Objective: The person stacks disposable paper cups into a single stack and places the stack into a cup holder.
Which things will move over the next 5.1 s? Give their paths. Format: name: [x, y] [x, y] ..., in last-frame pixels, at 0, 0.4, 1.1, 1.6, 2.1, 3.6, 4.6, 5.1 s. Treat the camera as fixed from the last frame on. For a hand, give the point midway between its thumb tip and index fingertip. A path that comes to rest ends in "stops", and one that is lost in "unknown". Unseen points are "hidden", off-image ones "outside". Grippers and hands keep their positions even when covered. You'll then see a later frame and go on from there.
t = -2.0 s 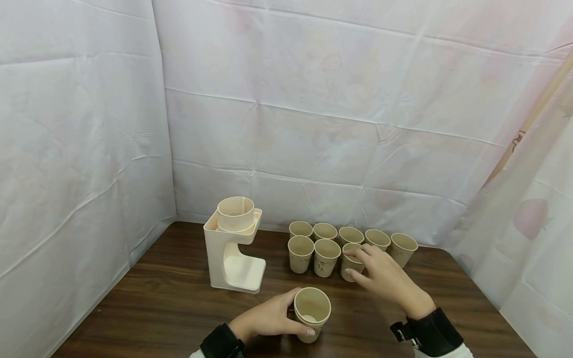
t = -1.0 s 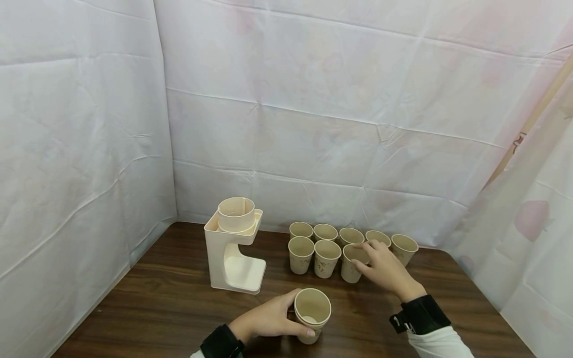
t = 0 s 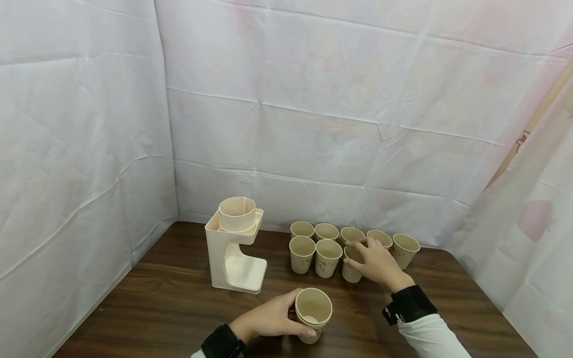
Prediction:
brown paper cup: [354, 263] [353, 263] [354, 263] [355, 265] [358, 263] [353, 260] [324, 284] [318, 294]
right hand: [345, 254] [345, 255] [347, 256] [348, 256] [349, 253] [344, 255] [317, 285] [308, 297]

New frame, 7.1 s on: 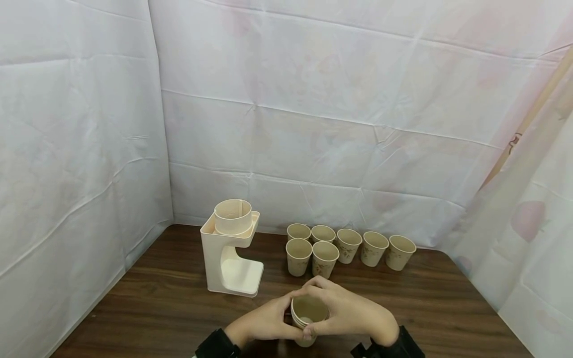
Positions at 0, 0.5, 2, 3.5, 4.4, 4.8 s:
right hand: [297, 318] [297, 318] [315, 275] [315, 254] stops

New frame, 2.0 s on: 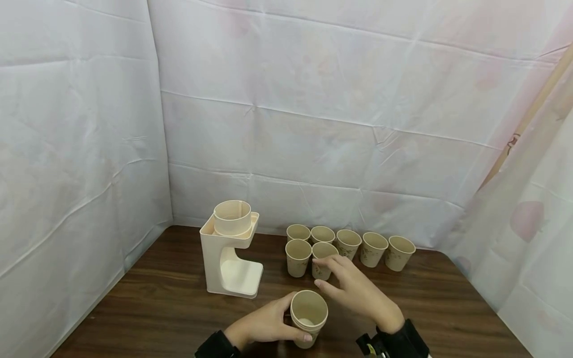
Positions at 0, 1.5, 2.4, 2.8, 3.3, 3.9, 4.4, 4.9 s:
brown paper cup: [323, 259] [321, 261] [322, 261] [322, 262] [323, 263] [327, 263] [332, 259] [339, 260]
right hand: [314, 275] [314, 254] [314, 252] [314, 254] [316, 255] [320, 254] [326, 251] [332, 251]

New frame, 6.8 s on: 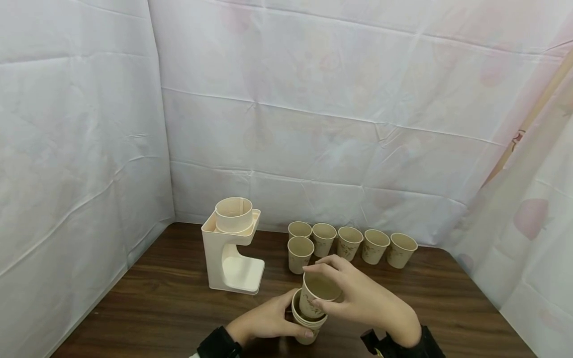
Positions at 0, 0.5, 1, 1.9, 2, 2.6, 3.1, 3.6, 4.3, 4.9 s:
brown paper cup: [318, 293] [312, 303] stops
right hand: [308, 289] [301, 305] [299, 312] [298, 312] [298, 312] [300, 301] [304, 275] [302, 260] [294, 249] [290, 247]

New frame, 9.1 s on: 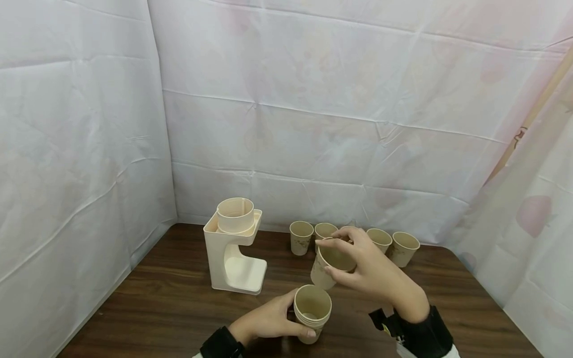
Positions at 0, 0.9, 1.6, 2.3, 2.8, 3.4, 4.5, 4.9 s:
brown paper cup: [330, 265] [322, 285] [316, 295] [313, 303] stops
right hand: [321, 260] [313, 284] [303, 300] [299, 312] [298, 315] [303, 312] [359, 282] [388, 271]

